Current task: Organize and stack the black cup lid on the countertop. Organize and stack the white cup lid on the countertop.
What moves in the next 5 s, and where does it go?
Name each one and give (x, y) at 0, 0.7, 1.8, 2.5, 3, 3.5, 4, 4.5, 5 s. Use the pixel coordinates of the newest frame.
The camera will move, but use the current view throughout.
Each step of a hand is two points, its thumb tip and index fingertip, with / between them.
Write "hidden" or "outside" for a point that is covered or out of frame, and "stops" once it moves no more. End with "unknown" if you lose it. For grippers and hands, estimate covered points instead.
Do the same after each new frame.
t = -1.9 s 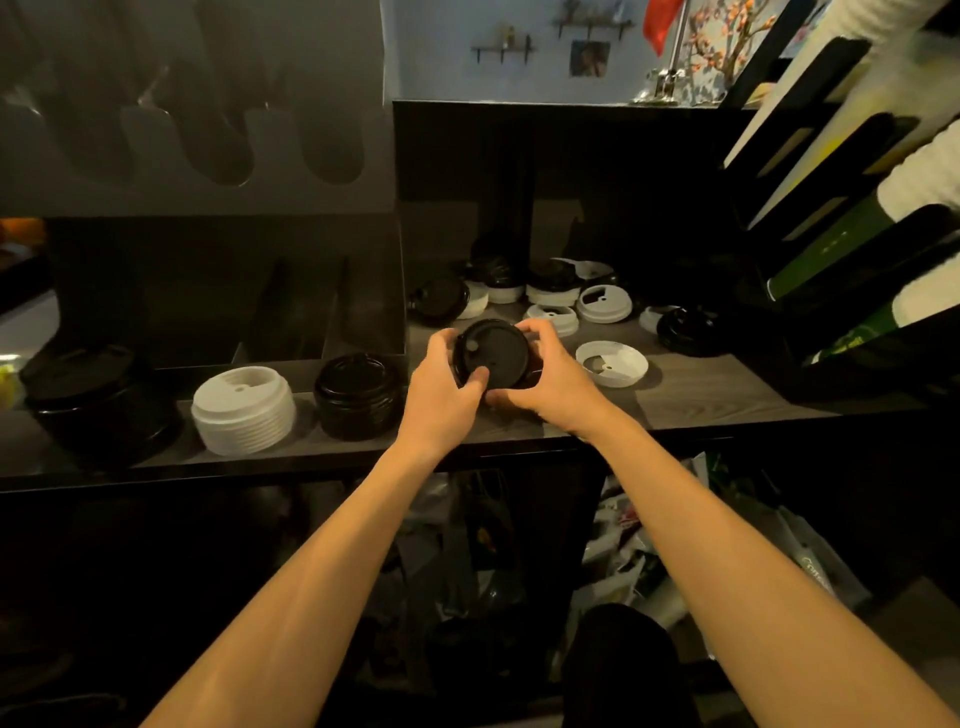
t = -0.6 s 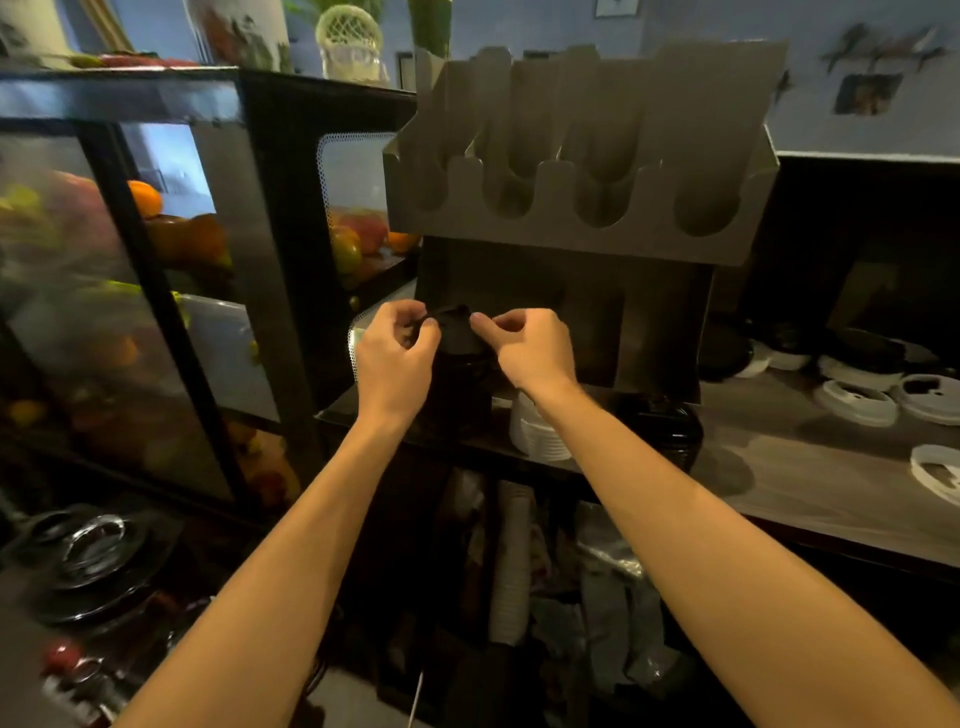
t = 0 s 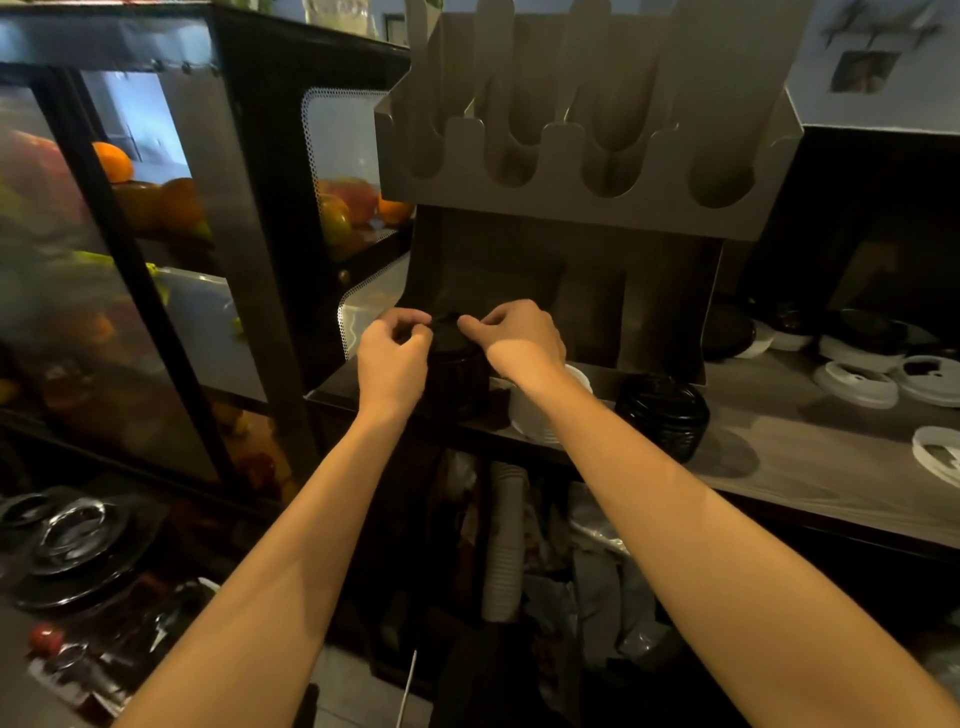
small stack of white cup lids: (755, 340) (755, 340) (755, 340) (755, 340) (764, 341) (773, 342) (837, 345) (854, 331) (839, 327)
black cup lid: (867, 330) (867, 330) (867, 330) (868, 344) (850, 375) (880, 381) (932, 385) stops
left hand: (418, 324)/(426, 313) (531, 286)/(535, 268) (877, 378)/(852, 360) (850, 380)/(818, 350) (797, 357)/(780, 324) (783, 353)/(773, 339) (854, 298)/(840, 317) (843, 288)/(859, 316) (830, 294)/(833, 310)
right hand: (464, 312)/(476, 329) (577, 283)/(567, 299) (904, 433)/(932, 420) (852, 354)/(877, 331) (866, 351)/(881, 326) (866, 348)/(858, 368) (860, 360)/(870, 301) (853, 366)/(891, 287) (910, 305)/(917, 293)

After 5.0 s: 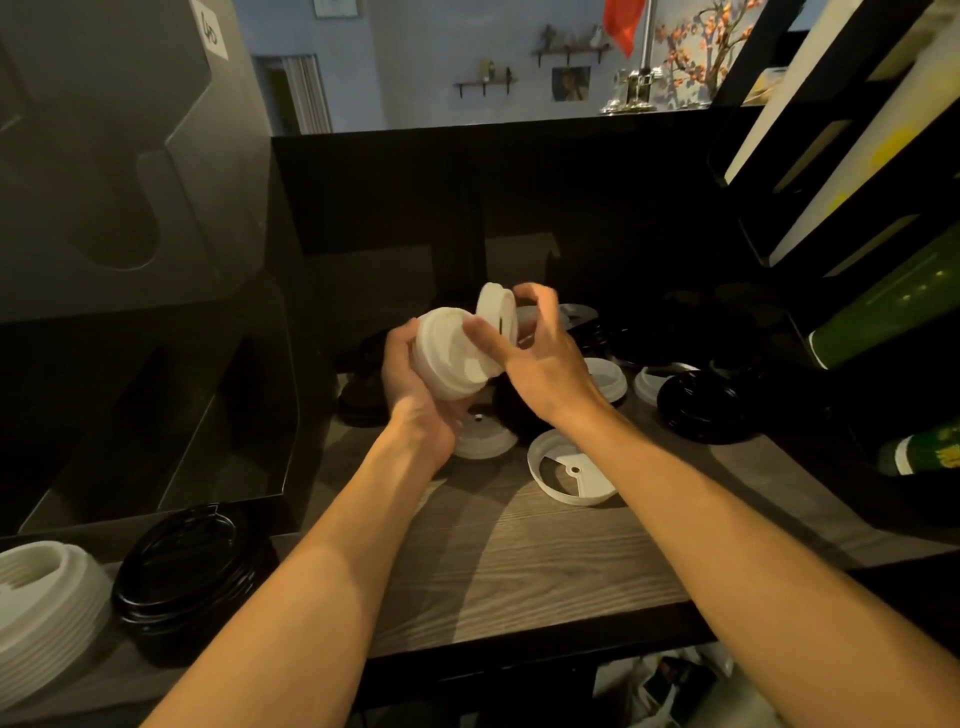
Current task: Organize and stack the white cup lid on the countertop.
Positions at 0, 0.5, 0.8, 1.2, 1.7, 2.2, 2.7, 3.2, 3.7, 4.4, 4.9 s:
small stack of white cup lids: (458, 350) (472, 344) (451, 341) (465, 334) (470, 318) (472, 342) (475, 331) (462, 339) (481, 343) (477, 333) (483, 334)
left hand: (420, 321)/(449, 331) (448, 315)/(473, 326) (408, 315)/(442, 319) (465, 321)/(445, 288) (435, 312)/(472, 311) (436, 316)/(473, 324) (441, 302)/(482, 305) (419, 323)/(452, 301) (462, 305)/(491, 315) (447, 312)/(488, 303) (447, 304)/(502, 314)
right hand: (465, 324)/(504, 297) (439, 368)/(468, 296) (445, 371)/(481, 315) (482, 309)/(496, 344) (455, 339)/(492, 269) (452, 385)/(478, 289) (462, 362)/(491, 276) (450, 351)/(485, 291) (475, 392)/(467, 291) (442, 346)/(494, 273) (459, 351)/(492, 269)

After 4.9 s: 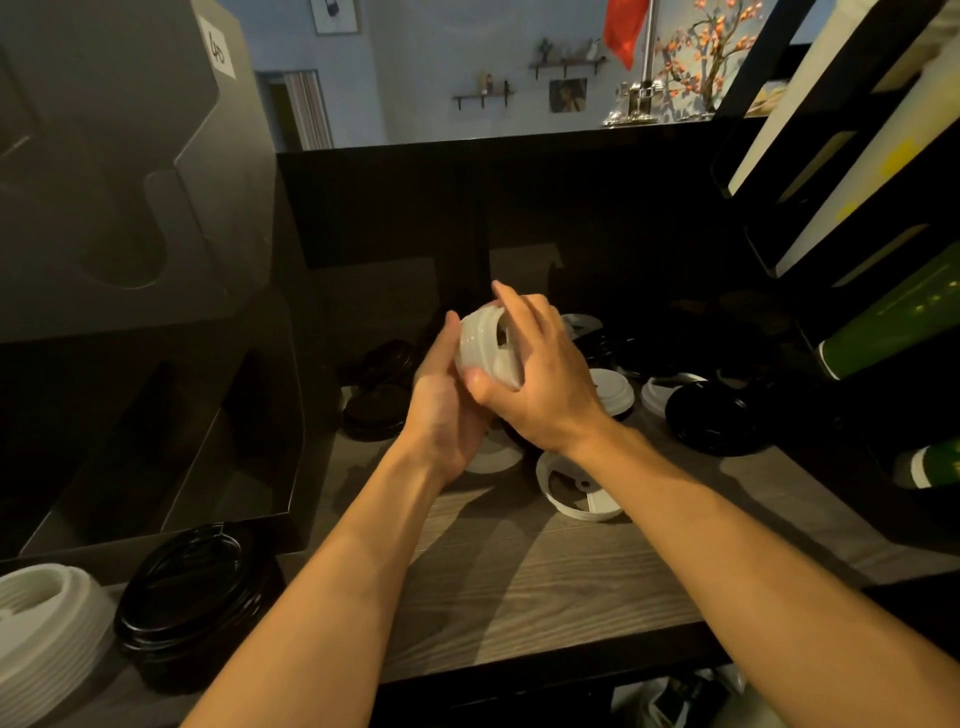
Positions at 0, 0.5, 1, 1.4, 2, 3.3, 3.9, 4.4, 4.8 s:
small stack of white cup lids: (489, 347) (492, 338) (492, 334) (497, 337) (488, 396) (447, 516) (390, 502) (397, 499) (406, 514)
white cup lid: (581, 485) (581, 485) (581, 485) (581, 485) (567, 479) (449, 518) (384, 505) (389, 505) (398, 522)
white cup lid: (495, 452) (495, 452) (495, 452) (495, 452) (495, 452) hidden (481, 460) (413, 475) (418, 488)
left hand: (454, 318)/(508, 327) (456, 324)/(467, 295) (473, 331)/(486, 300) (511, 332)/(477, 292) (483, 363)/(463, 340) (474, 484)/(445, 435) (399, 451)/(368, 437) (424, 466)/(385, 432) (402, 448)/(402, 424)
right hand: (466, 365)/(497, 282) (478, 323)/(507, 296) (485, 317)/(501, 294) (512, 308)/(505, 285) (529, 474)/(550, 424) (489, 421)/(486, 429) (462, 470)/(499, 438) (399, 523)/(432, 418) (451, 456)/(455, 430)

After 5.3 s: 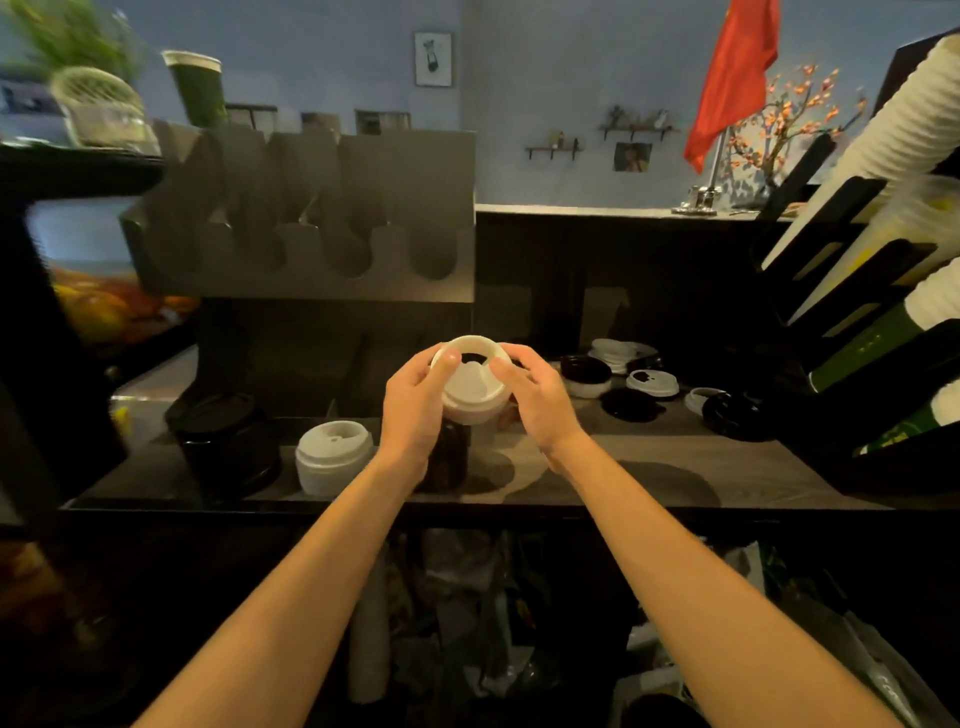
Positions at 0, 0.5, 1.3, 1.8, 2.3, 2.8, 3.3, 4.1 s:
small stack of white cup lids: (473, 384) (332, 403) (330, 428) (334, 426) (360, 420) stops
white cup lid: (473, 378) (331, 395) (329, 422) (334, 421) hidden hidden hidden hidden
white cup lid: (473, 371) (337, 385) (334, 416) stops
left hand: (453, 348)/(461, 341) (312, 374)/(294, 358) (302, 411)/(299, 396) (303, 407)/(313, 399) (360, 358)/(369, 341) (581, 373)/(582, 356) (603, 399)/(587, 362) (544, 370)/(543, 379)
right hand: (492, 353)/(484, 348) (358, 366)/(356, 394) (346, 403)/(364, 418) (343, 393)/(358, 416) (401, 370)/(403, 365) (639, 370)/(630, 374) (614, 410)/(634, 375) (599, 425)/(619, 385)

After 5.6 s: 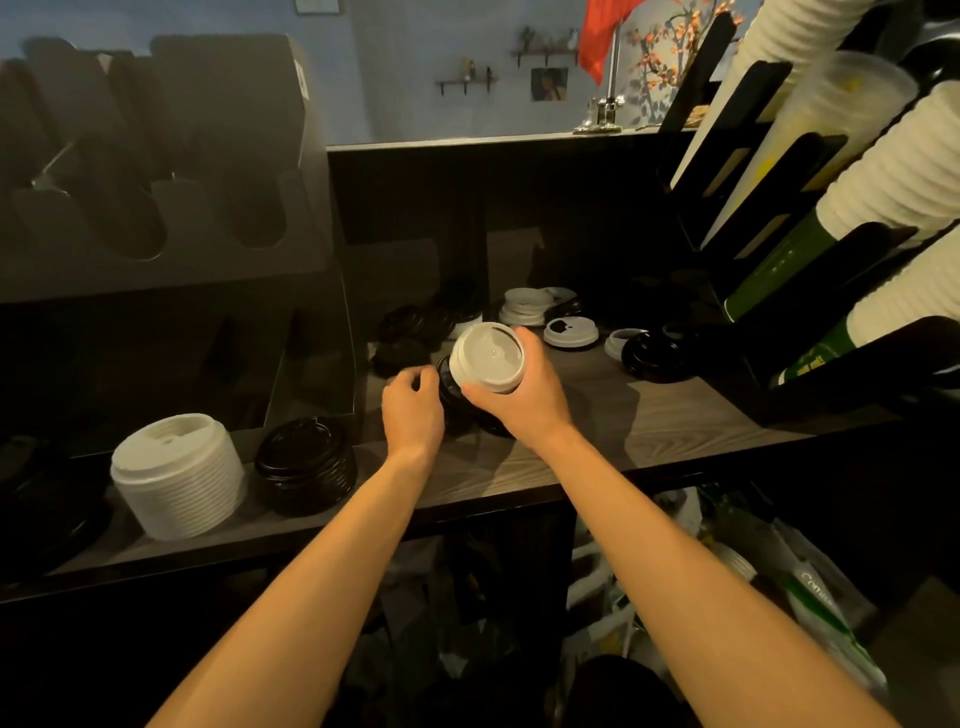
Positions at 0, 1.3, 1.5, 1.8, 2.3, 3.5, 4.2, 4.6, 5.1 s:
nested white cup lids: (487, 359) (480, 348) (485, 346) (462, 363) (448, 376) (466, 365) (489, 351) (481, 352) (479, 352)
black cup lid: (456, 389) (457, 412) stops
left hand: (428, 364)/(439, 364) (434, 342)/(452, 355) (429, 342)/(444, 351) (413, 338)/(440, 361) (409, 333)/(452, 348) (447, 339)/(468, 340) (456, 351)/(477, 350) (457, 339)/(470, 340) (463, 342)/(471, 336)
right hand: (464, 387)/(507, 329) (469, 361)/(506, 318) (477, 357)/(522, 310) (459, 396)/(485, 318) (447, 413)/(463, 329) (448, 400)/(483, 325) (467, 375)/(512, 321) (463, 379)/(502, 320) (467, 367)/(498, 320)

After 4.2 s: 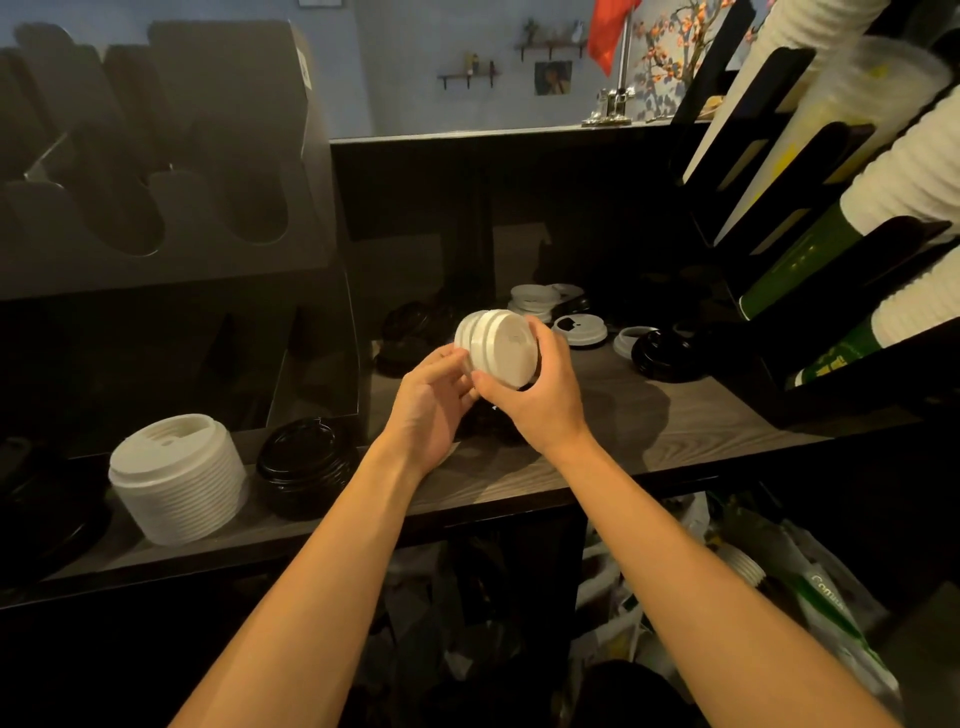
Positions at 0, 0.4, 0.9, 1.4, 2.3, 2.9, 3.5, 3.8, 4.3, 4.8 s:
nested white cup lids: (497, 350) (489, 351) (487, 351) (493, 347) (492, 353) (486, 346) (396, 348) (212, 381) (147, 420) (165, 433)
left hand: (464, 349)/(484, 348) (464, 337)/(478, 339) (471, 341)/(478, 335) (466, 337)/(486, 328) (450, 345)/(481, 348) (467, 339)/(466, 339) (359, 325)/(353, 318) (156, 347)/(171, 360) (93, 402)/(107, 397) (126, 426)/(127, 428)
right hand: (474, 374)/(520, 319) (471, 378)/(510, 317) (474, 366)/(506, 317) (475, 382)/(524, 310) (467, 383)/(517, 314) (508, 344)/(515, 312) (430, 318)/(428, 306) (239, 341)/(253, 340) (171, 386)/(192, 429) (182, 402)/(226, 439)

